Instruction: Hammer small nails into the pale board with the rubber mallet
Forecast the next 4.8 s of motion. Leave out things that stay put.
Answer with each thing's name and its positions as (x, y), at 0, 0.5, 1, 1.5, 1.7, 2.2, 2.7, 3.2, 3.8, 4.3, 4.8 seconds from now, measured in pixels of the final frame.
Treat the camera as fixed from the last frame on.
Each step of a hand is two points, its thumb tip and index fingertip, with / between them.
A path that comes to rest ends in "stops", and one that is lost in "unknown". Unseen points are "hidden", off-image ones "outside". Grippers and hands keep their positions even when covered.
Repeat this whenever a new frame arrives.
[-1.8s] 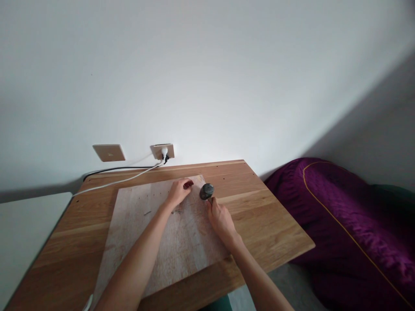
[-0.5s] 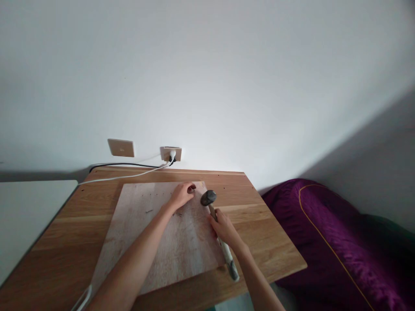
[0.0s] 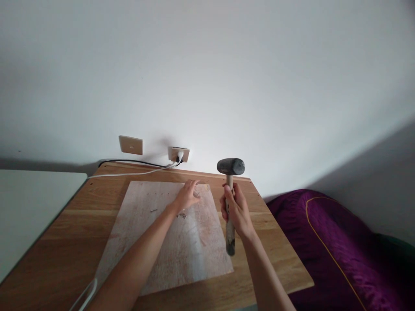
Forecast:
rubber mallet with wooden handle: (230, 190) (218, 203) (219, 196) (220, 197) (216, 206) (215, 203) (217, 206) (216, 202) (218, 209) (213, 199) (216, 214)
left hand: (198, 197)/(201, 182) (199, 195)/(200, 190) (200, 197)/(202, 183) (199, 196)/(202, 189) (200, 195)/(200, 192) (201, 195)/(201, 190) (201, 196)/(199, 193) (199, 194)/(199, 195) (201, 194)/(199, 194) (202, 197)/(201, 187) (200, 194)/(199, 194)
right hand: (224, 186)/(223, 192) (212, 197)/(213, 202) (213, 193)/(213, 197) (214, 193)/(214, 196) (210, 198)/(210, 201) (209, 197)/(209, 200) (212, 199)/(211, 202) (211, 197)/(210, 199) (213, 202)/(212, 205) (208, 195)/(207, 198) (211, 206)/(210, 210)

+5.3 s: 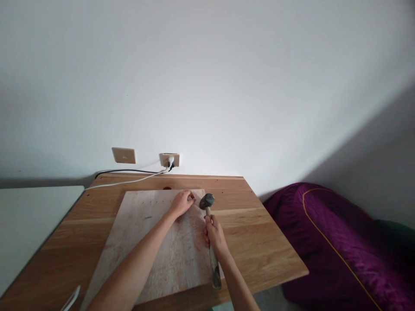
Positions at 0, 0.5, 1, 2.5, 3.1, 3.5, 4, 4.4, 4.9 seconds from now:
rubber mallet with wooden handle: (209, 223) (212, 232) stops
pale wooden board: (160, 241) (162, 251) stops
small metal nail: hidden hidden (181, 220) (186, 202) stops
left hand: (193, 199)/(193, 200) (188, 211)/(190, 206) (174, 221)/(180, 227) (184, 205)/(187, 203) stops
right hand: (204, 214)/(204, 221) (206, 222)/(207, 229) stops

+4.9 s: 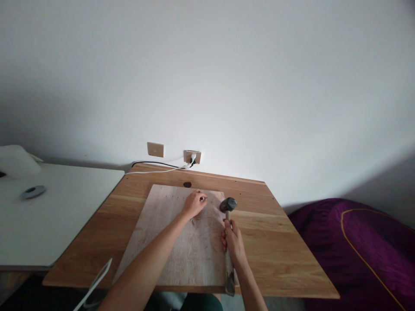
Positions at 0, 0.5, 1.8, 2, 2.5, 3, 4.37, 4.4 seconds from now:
rubber mallet with wooden handle: (228, 226) (228, 227) (216, 212) (219, 213) (214, 214) (219, 216) stops
right hand: (224, 218)/(223, 223) (224, 218)/(223, 222) (210, 204)/(211, 209) (213, 205)/(214, 208) (208, 205)/(209, 211) (213, 207)/(213, 212) stops

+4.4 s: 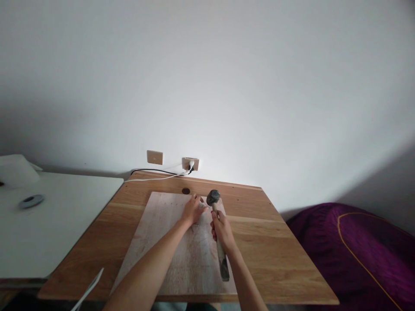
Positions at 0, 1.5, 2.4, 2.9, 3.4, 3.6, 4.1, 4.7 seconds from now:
rubber mallet with wooden handle: (217, 219) (217, 216) (219, 217) (218, 224) (224, 234) stops
small metal nail: hidden hidden hidden hidden (176, 223) (176, 223) (179, 222) (192, 201)
left hand: (205, 207)/(203, 202) (203, 206)/(203, 204) (203, 206)/(203, 205) (208, 211)/(205, 197) (192, 207)/(198, 206) (173, 220)/(183, 221) (175, 223)/(178, 227) (188, 205)/(193, 204)
right hand: (211, 211)/(211, 217) (211, 208)/(211, 214) (213, 209)/(212, 214) (213, 217)/(212, 222) (219, 226)/(218, 232) stops

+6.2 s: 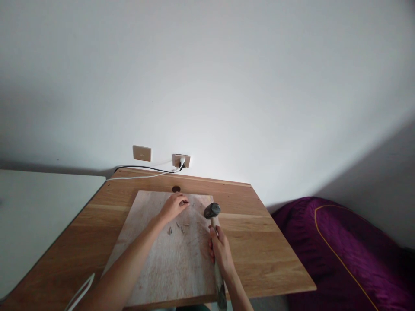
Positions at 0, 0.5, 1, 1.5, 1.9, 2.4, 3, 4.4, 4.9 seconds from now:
rubber mallet with wooden handle: (215, 233) (214, 233) (215, 233) (214, 234) (214, 234) (214, 233) (197, 215) (202, 223) (201, 219)
left hand: (188, 204)/(188, 205) (188, 203)/(186, 205) (188, 203)/(186, 205) (187, 205)/(186, 205) (187, 204)/(186, 206) (187, 205)/(186, 205) (187, 208)/(189, 194) (185, 203)/(188, 205) (186, 206)/(188, 201)
right hand: (210, 225)/(208, 230) (210, 226)/(208, 231) (210, 226)/(208, 230) (209, 226)/(210, 234) (209, 225)/(209, 233) (209, 225)/(209, 232) (189, 209)/(192, 213) (196, 214)/(197, 218) (194, 211)/(195, 215)

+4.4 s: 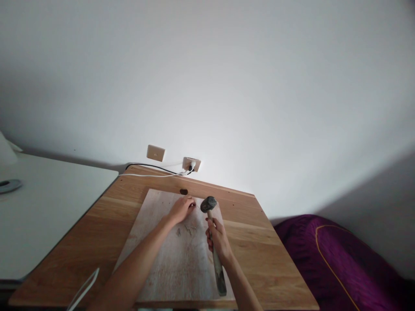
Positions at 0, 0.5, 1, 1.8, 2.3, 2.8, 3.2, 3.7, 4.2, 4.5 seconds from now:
rubber mallet with wooden handle: (211, 226) (209, 222) (213, 217) (209, 215) (216, 231) (217, 239) stops
small metal nail: hidden hidden hidden hidden hidden hidden (200, 227) (187, 202) stops
left hand: (193, 206)/(195, 208) (194, 209)/(195, 204) (194, 208)/(196, 205) (194, 209)/(197, 199) (194, 209)/(196, 199) (190, 224)/(196, 220) (195, 228)/(197, 235) (186, 204)/(189, 203) (185, 204)/(187, 204) (186, 205)/(188, 207)
right hand: (206, 217)/(205, 221) (204, 214)/(203, 219) (207, 210)/(205, 213) (203, 209)/(202, 213) (210, 223)/(208, 225) (214, 230)/(210, 236) stops

